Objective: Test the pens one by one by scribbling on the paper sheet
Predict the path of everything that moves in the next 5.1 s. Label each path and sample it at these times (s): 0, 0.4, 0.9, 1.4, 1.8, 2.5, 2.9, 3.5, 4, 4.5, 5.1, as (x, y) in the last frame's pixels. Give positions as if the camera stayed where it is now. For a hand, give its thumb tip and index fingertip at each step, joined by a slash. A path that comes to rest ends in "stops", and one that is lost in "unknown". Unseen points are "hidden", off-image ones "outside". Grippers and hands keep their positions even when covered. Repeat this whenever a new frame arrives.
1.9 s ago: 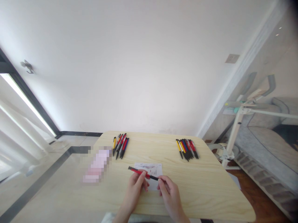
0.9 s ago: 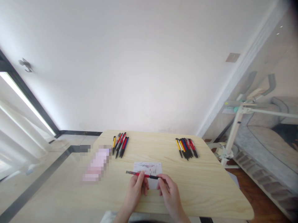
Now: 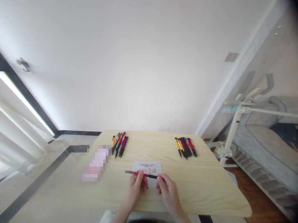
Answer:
right hand: (158, 178)/(155, 180) (158, 177)/(156, 185) (160, 177)/(157, 187) (154, 183)/(153, 176) (155, 181)/(153, 179) (156, 181)/(155, 178) (157, 181)/(154, 178) (157, 181)/(154, 177) (157, 179)/(153, 178) (157, 179)/(154, 186) (157, 180)/(158, 194)

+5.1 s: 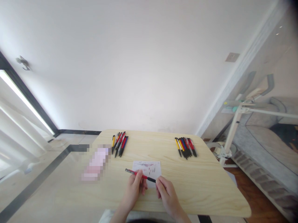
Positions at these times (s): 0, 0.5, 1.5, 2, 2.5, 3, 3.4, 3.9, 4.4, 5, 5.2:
right hand: (157, 180)/(158, 194) (165, 176)/(155, 178) (156, 182)/(154, 183) (156, 182)/(153, 186) (156, 180)/(156, 191) (158, 178)/(154, 185) (156, 181)/(154, 180) (155, 181)/(151, 179) (155, 182)/(152, 187) (157, 180)/(160, 192) (156, 181)/(154, 185)

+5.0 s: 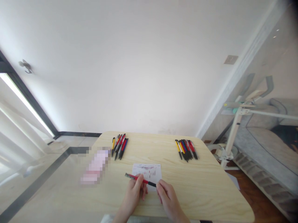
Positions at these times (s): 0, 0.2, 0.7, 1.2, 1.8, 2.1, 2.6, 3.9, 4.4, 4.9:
left hand: (143, 174)/(145, 189) (142, 173)/(145, 190) (141, 173)/(144, 191) (141, 173)/(144, 190) (142, 173)/(144, 188) (143, 174)/(145, 188) (142, 173)/(144, 189) (143, 174)/(145, 188) (144, 175)/(145, 186) (138, 172)/(134, 164)
right hand: (157, 184)/(160, 196) (156, 185)/(154, 188) (156, 187)/(152, 184) (157, 187)/(152, 183) (156, 186)/(152, 187) (156, 185)/(156, 195) (156, 186)/(153, 183) (156, 187)/(155, 195) (156, 186)/(158, 197) (157, 184)/(157, 194)

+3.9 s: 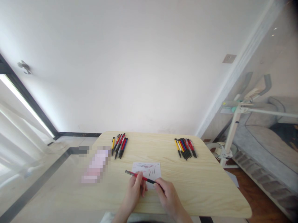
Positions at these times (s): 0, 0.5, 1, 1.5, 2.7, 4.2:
red pen with black grip: (143, 178) (143, 179) (145, 174) (146, 175) (153, 166) (137, 176)
scribbled white paper sheet: (146, 176) (146, 176) (142, 171) (140, 171) (142, 176) (150, 176)
left hand: (142, 172)/(145, 186) (143, 173)/(144, 184) (138, 170)/(134, 163) (139, 170)/(134, 163) (152, 189)/(158, 184) (138, 173)/(140, 182)
right hand: (155, 185)/(155, 192) (155, 184)/(158, 194) (157, 182)/(157, 191) (157, 181)/(157, 192) (165, 176)/(163, 186) (156, 184)/(153, 182)

